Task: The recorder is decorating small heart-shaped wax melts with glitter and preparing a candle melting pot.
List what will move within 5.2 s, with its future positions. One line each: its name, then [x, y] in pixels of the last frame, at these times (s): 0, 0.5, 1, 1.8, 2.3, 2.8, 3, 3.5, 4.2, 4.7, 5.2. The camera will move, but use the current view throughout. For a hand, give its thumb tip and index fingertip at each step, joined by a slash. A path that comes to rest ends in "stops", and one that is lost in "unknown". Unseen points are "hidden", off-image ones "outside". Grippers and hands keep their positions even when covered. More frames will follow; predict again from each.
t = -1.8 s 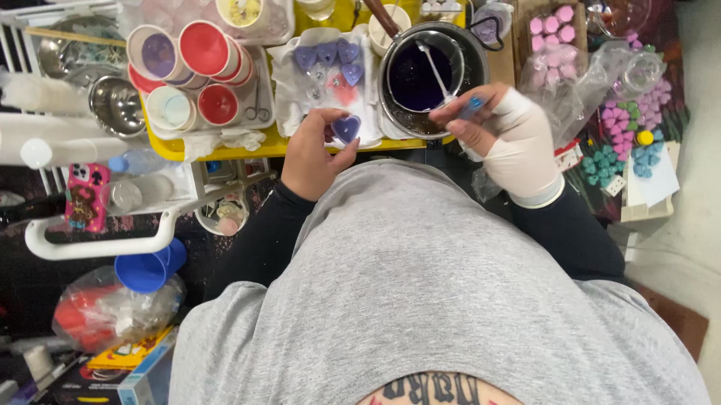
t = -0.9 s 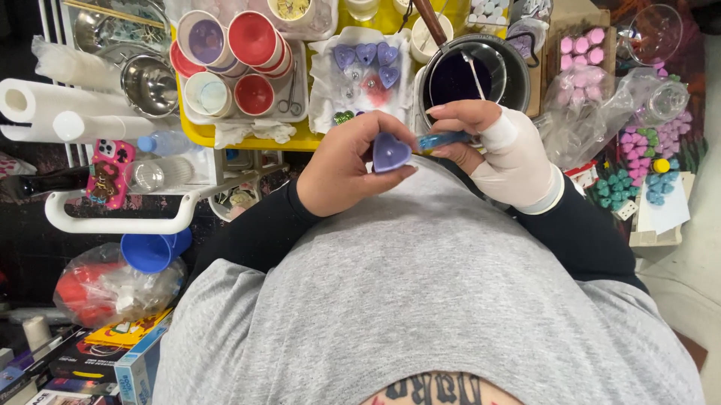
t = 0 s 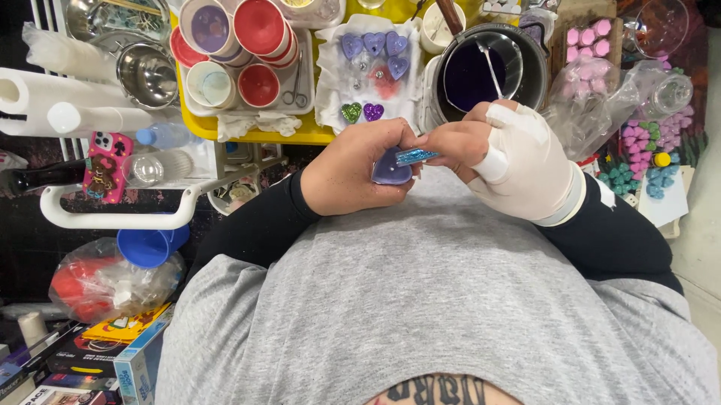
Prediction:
purple heart-shaped wax candle: [391, 169] [392, 170] [394, 167] [392, 156] [395, 155] [394, 155] [397, 149] [358, 129] [387, 155] [419, 170] [405, 145]
small tube of blue glitter: [416, 156] [410, 156] [412, 159] [416, 155] [420, 154] [427, 153] [444, 140] [428, 116] [431, 95] [426, 117] [398, 85]
left hand: [407, 185]/[412, 158] [406, 184]/[416, 155] [411, 181]/[411, 155] [413, 167]/[408, 142] [417, 165]/[412, 140] [415, 166]/[411, 141] [418, 163]/[411, 139] [392, 132]/[371, 113] [401, 173]/[407, 145] [426, 189]/[446, 163] [423, 160]/[427, 127]
right hand: [442, 160]/[426, 142] [453, 154]/[418, 146] [455, 155]/[422, 150] [453, 159]/[426, 149] [461, 158]/[433, 148] [444, 158]/[440, 141] [444, 151]/[447, 127] [428, 127]/[429, 109] [423, 117]/[430, 95] [432, 137]/[417, 122] [435, 200]/[448, 158]

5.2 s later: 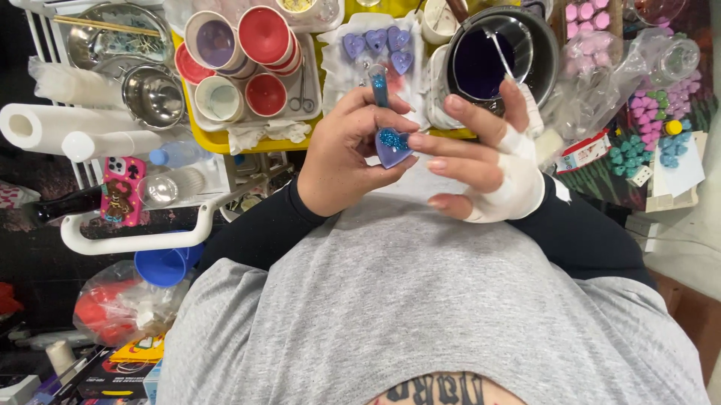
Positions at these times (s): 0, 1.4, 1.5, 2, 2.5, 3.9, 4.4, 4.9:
purple heart-shaped wax candle: [393, 146] [381, 122] [380, 122] [378, 125] [390, 138] stops
small tube of blue glitter: [380, 88] [353, 72] [353, 73] [351, 73] [370, 81] [367, 85] [369, 89] [371, 90]
left hand: [413, 159]/[413, 126] [399, 137]/[382, 103] [397, 139]/[382, 103] [401, 138]/[383, 103] [418, 148]/[398, 113] [415, 142]/[404, 113] stops
right hand: [427, 197]/[436, 155] [381, 206]/[361, 161] [382, 207]/[364, 163] [392, 201]/[376, 165] [405, 191]/[415, 131] [405, 177]/[432, 69] [405, 179]/[405, 96] [409, 177]/[420, 90]

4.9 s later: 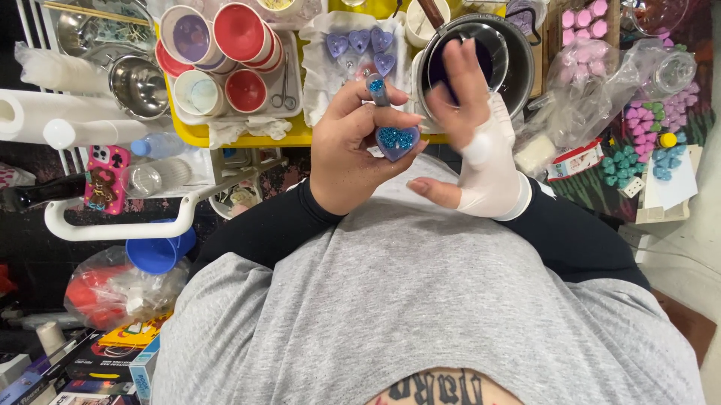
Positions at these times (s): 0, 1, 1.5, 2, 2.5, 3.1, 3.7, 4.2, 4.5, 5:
purple heart-shaped wax candle: [398, 141] [392, 132] [391, 133] [391, 133] [391, 134] [392, 131] [394, 133] [398, 134] [399, 134] [414, 164]
small tube of blue glitter: [379, 91] [356, 92] [356, 94] [355, 92] [354, 93] [354, 91] [358, 91] [366, 90] [368, 88] [395, 109]
left hand: [420, 147]/[413, 120] [416, 137]/[408, 96] [416, 139]/[407, 95] [414, 139]/[405, 95] [416, 138]/[406, 97] [416, 137]/[406, 94] [413, 138]/[407, 89] [413, 142]/[411, 89] [415, 140]/[413, 86] [421, 171]/[440, 107]
right hand: [413, 180]/[429, 93] [409, 199]/[440, 83] [398, 206]/[419, 95] [401, 204]/[430, 83] [400, 205]/[428, 80] [400, 208]/[432, 80] [404, 199]/[443, 77] [401, 208]/[413, 89] [411, 194]/[421, 86] [422, 162]/[409, 142]

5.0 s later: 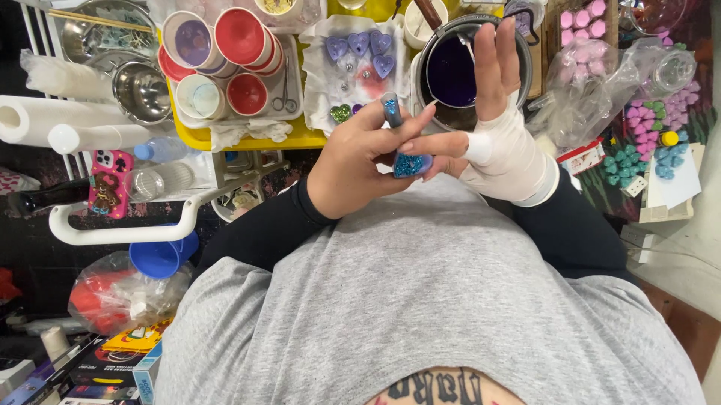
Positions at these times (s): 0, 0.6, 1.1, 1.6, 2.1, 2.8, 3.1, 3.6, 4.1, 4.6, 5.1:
purple heart-shaped wax candle: [411, 164] [410, 153] [410, 150] [403, 136] [404, 135] [404, 133] [404, 133] [400, 133] stops
small tube of blue glitter: [392, 110] [385, 105] [385, 107] [372, 100] [372, 97] [364, 97] [359, 100] [353, 100] stops
left hand: [418, 171]/[437, 107] [416, 167]/[430, 99] [414, 167]/[429, 95] [414, 149]/[417, 83] [411, 151]/[417, 84] [421, 147]/[415, 81] [424, 144]/[413, 82] [424, 144]/[411, 85] [423, 145]/[411, 87] stops
right hand: [420, 162]/[406, 142] [424, 168]/[431, 137] [419, 164]/[432, 141] [416, 199]/[440, 88] [410, 198]/[415, 107] [413, 189]/[440, 82] [407, 200]/[421, 102] [406, 195]/[431, 91] [402, 202]/[415, 106] [403, 200]/[440, 84] [400, 200]/[414, 103]

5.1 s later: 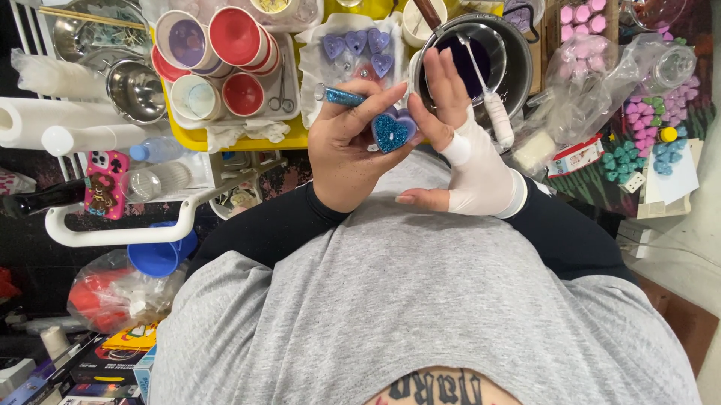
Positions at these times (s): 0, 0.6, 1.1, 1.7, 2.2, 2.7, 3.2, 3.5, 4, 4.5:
purple heart-shaped wax candle: [392, 132] [392, 133] [391, 132] [392, 131] [391, 131] [389, 130] [411, 170] [411, 181] [413, 154] [400, 143]
small tube of blue glitter: [342, 97] [343, 98] [343, 97] [343, 96] [342, 97] [340, 94] [398, 115] [404, 123] [392, 104] [375, 90]
left hand: [420, 143]/[402, 90] [420, 143]/[404, 90] [419, 141]/[405, 89] [418, 142]/[405, 88] [419, 142]/[403, 90] [415, 140]/[401, 88] [421, 186]/[432, 147] [412, 215]/[441, 148] [423, 171]/[439, 113] [424, 160]/[426, 122]
right hand: [397, 200]/[409, 102] [398, 199]/[408, 103] [398, 195]/[411, 99] [399, 194]/[408, 102] [401, 193]/[428, 83] [395, 199]/[403, 104] [429, 184]/[404, 143] [423, 177]/[397, 160] [416, 161]/[415, 130] [419, 192]/[434, 96]

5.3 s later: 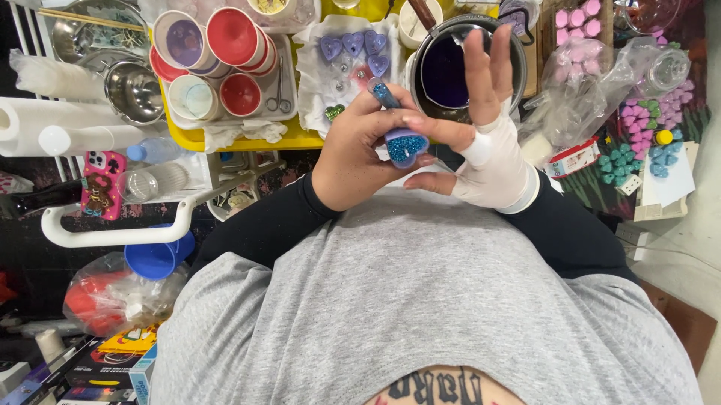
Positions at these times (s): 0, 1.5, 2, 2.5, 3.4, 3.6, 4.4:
left hand: [429, 161]/[426, 122] [424, 153]/[424, 124] [421, 148]/[422, 121] stops
right hand: [412, 183]/[410, 120] [408, 198]/[425, 107] [407, 187]/[410, 120] [406, 187]/[403, 125] [407, 183]/[423, 100] [407, 182]/[424, 102] [408, 175]/[417, 108]

